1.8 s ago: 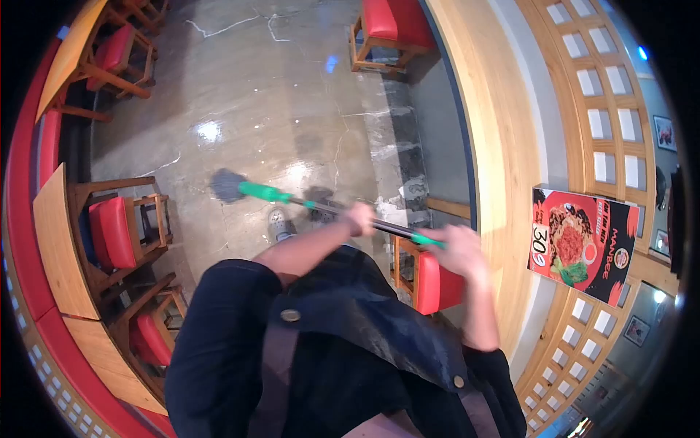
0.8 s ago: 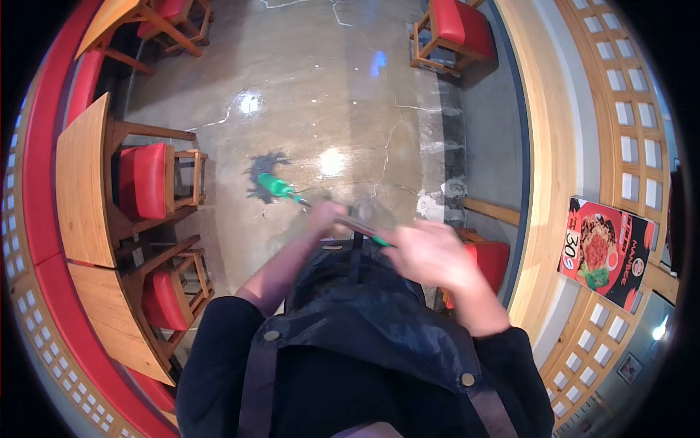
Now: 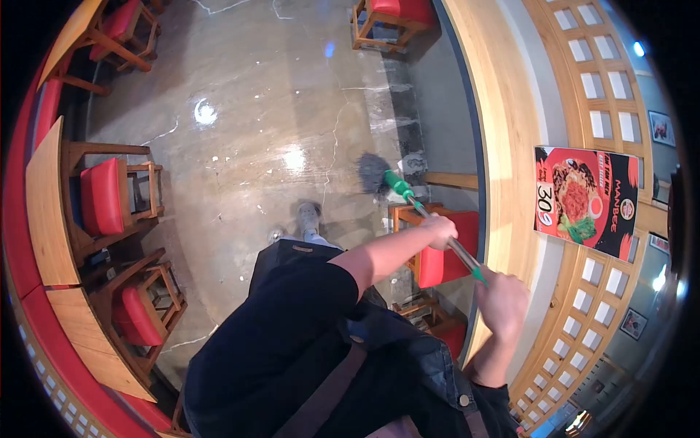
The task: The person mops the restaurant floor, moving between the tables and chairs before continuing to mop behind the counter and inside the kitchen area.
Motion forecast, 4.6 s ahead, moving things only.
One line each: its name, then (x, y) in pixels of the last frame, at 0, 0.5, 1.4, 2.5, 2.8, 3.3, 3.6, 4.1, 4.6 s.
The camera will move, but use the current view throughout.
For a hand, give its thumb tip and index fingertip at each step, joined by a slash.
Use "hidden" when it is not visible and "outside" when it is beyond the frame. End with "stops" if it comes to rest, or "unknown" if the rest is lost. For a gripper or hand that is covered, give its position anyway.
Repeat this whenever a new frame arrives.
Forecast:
mop with green fittings and gray head: (423, 212) (278, 266) (394, 280) (374, 341) (363, 339) (235, 356) (299, 359) (362, 377) (251, 385)
left hand: (444, 243)/(445, 241) (328, 281)/(332, 273) (417, 286)/(415, 283) (407, 347)/(410, 344) (386, 335)/(388, 332) (261, 348)/(260, 344) (328, 353)/(331, 349) (383, 367)/(382, 365) (276, 373)/(274, 370)
right hand: (483, 279)/(484, 269) (373, 345)/(371, 325) (429, 351)/(438, 343) (428, 409)/(431, 398) (386, 408)/(390, 399) (291, 393)/(286, 386) (363, 402)/(363, 393) (384, 433)/(385, 426) (304, 414)/(297, 407)

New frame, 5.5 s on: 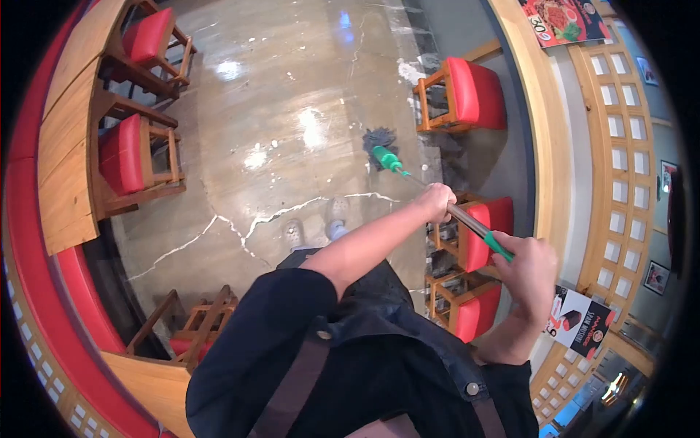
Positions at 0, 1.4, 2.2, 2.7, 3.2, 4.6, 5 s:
mop with green fittings and gray head: (423, 186) (448, 221) (155, 277) (354, 311) (375, 321) (414, 342) (296, 368)
left hand: (445, 209)/(445, 207) (469, 237)/(465, 236) (186, 269)/(173, 261) (407, 324)/(403, 319) (416, 332)/(408, 329) (443, 342)/(436, 338) (326, 353)/(326, 348)
right hand: (501, 253)/(499, 234) (493, 283)/(492, 274) (180, 293)/(179, 288) (437, 373)/(438, 358) (424, 396)/(427, 379) (447, 397)/(446, 388) (356, 397)/(348, 390)

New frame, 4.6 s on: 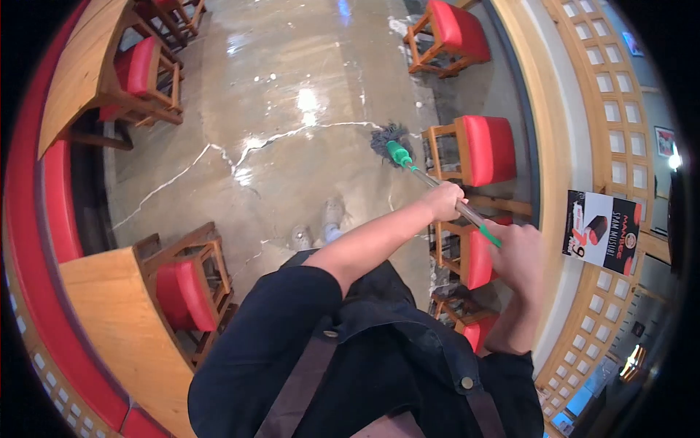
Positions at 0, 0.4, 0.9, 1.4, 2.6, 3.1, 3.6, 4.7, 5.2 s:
mop with green fittings and gray head: (429, 181) (268, 231) (385, 241) (463, 253) (490, 286) (375, 345) (442, 346) (378, 369) (466, 372)
left hand: (465, 205)/(455, 203) (312, 232)/(313, 225) (427, 251)/(427, 246) (481, 267)/(474, 264) (496, 298)/(495, 293) (394, 337)/(391, 331) (466, 348)/(464, 343) (396, 358)/(392, 354) (474, 370)/(474, 368)
right hand: (498, 240)/(491, 225) (353, 261)/(340, 250) (480, 276)/(474, 262) (504, 313)/(503, 298) (520, 334)/(522, 327) (444, 373)/(440, 366) (497, 382)/(499, 372) (433, 388)/(429, 381) (488, 406)/(490, 398)

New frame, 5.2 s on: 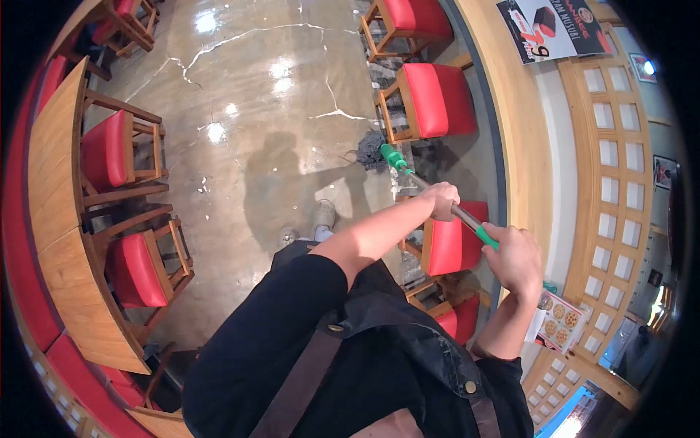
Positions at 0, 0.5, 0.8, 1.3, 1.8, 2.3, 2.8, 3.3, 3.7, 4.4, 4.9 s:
mop with green fittings and gray head: (422, 185) (242, 234) (287, 227) (463, 211) (332, 284) (333, 281) (416, 295) (265, 318) (390, 327) (317, 374) (346, 359)
left hand: (449, 210)/(447, 209) (287, 239)/(281, 233) (328, 234)/(320, 228) (491, 221)/(477, 220) (378, 281)/(377, 276) (376, 281)/(373, 277) (445, 289)/(438, 288) (298, 308)/(292, 304) (427, 328)/(426, 321) (348, 358)/(344, 352) (382, 353)/(378, 347)
right hand: (495, 247)/(492, 226) (324, 270)/(308, 252) (384, 252)/(370, 245) (516, 253)/(510, 247) (436, 330)/(426, 319) (428, 317)/(418, 306) (471, 354)/(464, 342) (339, 344)/(326, 336) (467, 362)/(464, 355) (389, 402)/(381, 394) (418, 388)/(414, 380)

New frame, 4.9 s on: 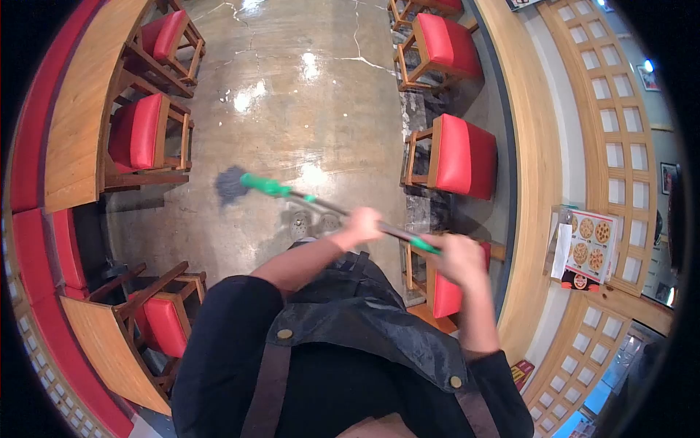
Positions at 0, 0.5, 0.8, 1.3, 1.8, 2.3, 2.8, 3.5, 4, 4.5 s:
mop with green fittings and gray head: (330, 208) (403, 214) (263, 243) (256, 249) (445, 266) (276, 266) (110, 253) (174, 263) (115, 278) (295, 307)
left hand: (379, 231)/(374, 224) (435, 236)/(434, 233) (316, 254)/(311, 247) (294, 254)/(291, 251) (466, 287)/(461, 283) (328, 276)/(330, 271) (154, 277)/(135, 267) (203, 268)/(203, 258) (158, 288)/(144, 280) (345, 313)/(343, 309)
right hand: (432, 250)/(426, 238) (473, 279)/(469, 256) (355, 294)/(339, 276) (333, 286)/(324, 280) (492, 330)/(491, 314) (367, 321)/(360, 296) (131, 260)/(129, 252) (219, 286)/(206, 275) (138, 283)/(134, 274) (377, 361)/(371, 342)

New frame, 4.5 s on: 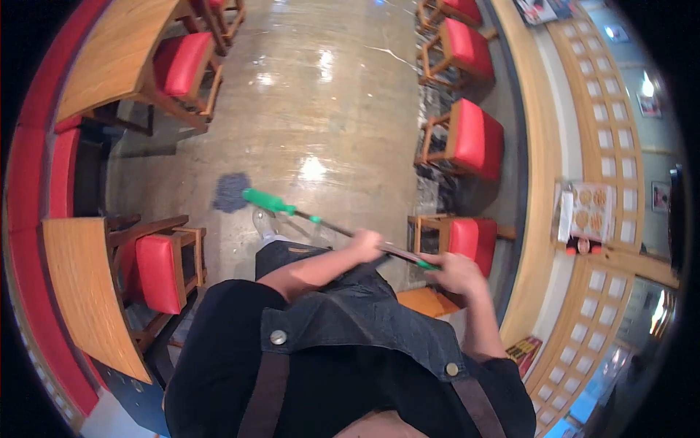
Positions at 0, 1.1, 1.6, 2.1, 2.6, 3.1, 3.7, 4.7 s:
mop with green fittings and gray head: (334, 228) (265, 247) (445, 307) (340, 323) (360, 323) (421, 355) (291, 355) (349, 412)
left hand: (379, 248)/(376, 245) (293, 249)/(285, 247) (458, 315)/(458, 313) (373, 324)/(379, 317) (389, 326)/(384, 319) (431, 361)/(429, 357) (311, 344)/(308, 340) (363, 404)/(364, 396)
right hand: (432, 273)/(424, 254) (335, 294)/(326, 282) (491, 362)/(491, 353) (418, 379)/(413, 367) (434, 367)/(430, 356) (451, 408)/(452, 398) (353, 387)/(349, 381) outside

